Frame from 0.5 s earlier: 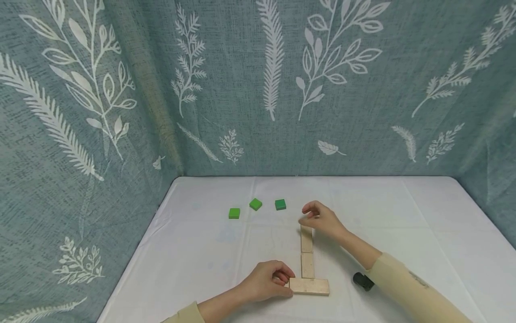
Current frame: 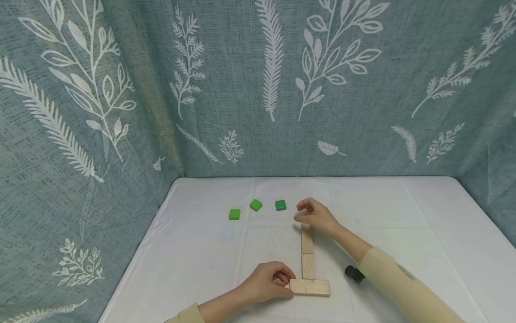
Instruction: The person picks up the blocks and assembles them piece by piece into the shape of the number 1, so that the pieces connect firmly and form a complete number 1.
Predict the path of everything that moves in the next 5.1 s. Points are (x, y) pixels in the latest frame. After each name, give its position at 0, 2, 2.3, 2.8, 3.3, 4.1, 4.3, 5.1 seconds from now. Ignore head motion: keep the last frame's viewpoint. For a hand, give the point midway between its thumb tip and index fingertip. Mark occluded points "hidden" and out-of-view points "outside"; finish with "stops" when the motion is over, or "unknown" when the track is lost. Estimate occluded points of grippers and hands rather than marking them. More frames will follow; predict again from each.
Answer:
dark green square block: (281, 205) (280, 204) (280, 204) (281, 204) (282, 204) (290, 203) (290, 202) (299, 205)
right hand: (285, 210) (270, 204) (269, 204) (270, 203) (271, 203) (279, 200) (279, 200) (288, 202)

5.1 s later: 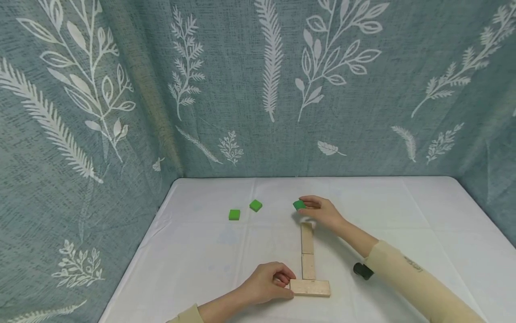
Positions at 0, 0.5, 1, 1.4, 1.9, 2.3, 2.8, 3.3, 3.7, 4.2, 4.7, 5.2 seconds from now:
dark green square block: (299, 205) (305, 207) (308, 213) (306, 215) stops
right hand: (288, 203) (295, 205) (295, 210) stops

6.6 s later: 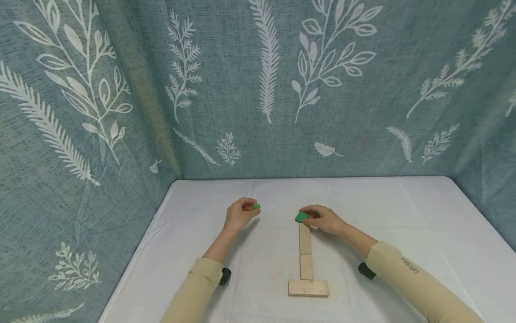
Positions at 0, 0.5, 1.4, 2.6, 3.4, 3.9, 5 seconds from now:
light green square block: (255, 206) (254, 206) (254, 206) (255, 206) (261, 210) (270, 213) (287, 218)
left hand: (248, 205) (244, 202) (243, 204) (245, 203) (252, 208) (260, 211) (277, 216)

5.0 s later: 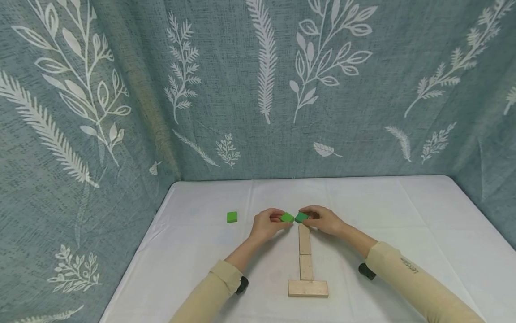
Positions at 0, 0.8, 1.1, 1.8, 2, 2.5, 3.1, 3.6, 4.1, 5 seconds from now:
left hand: (276, 217) (279, 221) (279, 221) (280, 221) (280, 221) (281, 221) (279, 220) (277, 216) (272, 210) (248, 208)

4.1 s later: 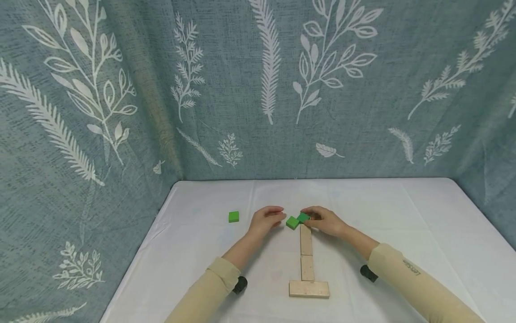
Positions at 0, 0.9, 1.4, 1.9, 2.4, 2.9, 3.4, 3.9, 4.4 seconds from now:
left hand: (273, 210) (250, 208) (237, 207) (225, 206) (221, 207) (223, 210) (225, 213) stops

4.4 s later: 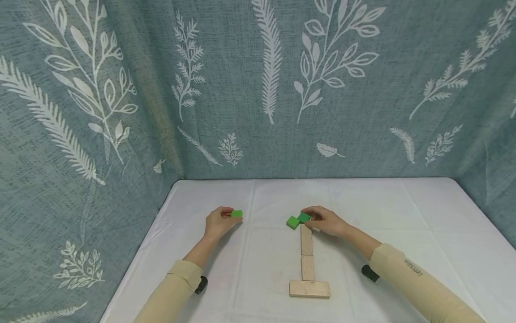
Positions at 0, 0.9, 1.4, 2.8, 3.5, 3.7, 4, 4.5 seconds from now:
light green square block: (236, 214) (251, 212) (261, 215) (281, 224) stops
left hand: (228, 213) (241, 210) (251, 214) (272, 222) stops

